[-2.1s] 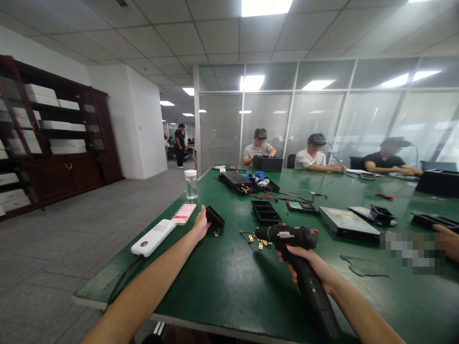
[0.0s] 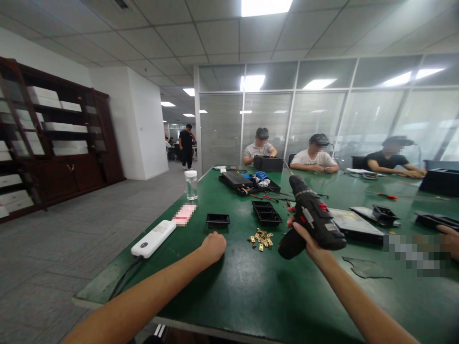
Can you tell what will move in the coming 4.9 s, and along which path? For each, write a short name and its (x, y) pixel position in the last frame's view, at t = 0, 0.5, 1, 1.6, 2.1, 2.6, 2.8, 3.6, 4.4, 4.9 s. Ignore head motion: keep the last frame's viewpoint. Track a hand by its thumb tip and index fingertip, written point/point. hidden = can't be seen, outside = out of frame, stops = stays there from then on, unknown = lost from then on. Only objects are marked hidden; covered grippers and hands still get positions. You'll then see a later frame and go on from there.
black and red cordless drill: (310, 218) (316, 219) (325, 220) (298, 232) (272, 244) (266, 245) (264, 246) (259, 244) (258, 237) (257, 235)
small black plastic housing: (218, 220) (218, 220) (219, 221) (209, 212) (209, 216) (208, 214) (208, 214) (210, 222) stops
left hand: (222, 247)/(223, 249) (250, 248)/(260, 236) (217, 229)/(214, 216) (205, 205)/(210, 204) (197, 202)/(211, 206) (193, 201)/(210, 202) (193, 201)/(209, 202) (200, 209)/(208, 213) (199, 215)/(208, 214) (200, 216)/(204, 217)
right hand: (294, 223)/(292, 211) (299, 220)/(296, 211) (308, 217)/(309, 210) (291, 235)/(281, 223) (265, 255)/(256, 248) (259, 258)/(253, 255) (257, 259)/(252, 256) (252, 253)/(249, 250) (255, 250)/(249, 245) (255, 248)/(251, 245)

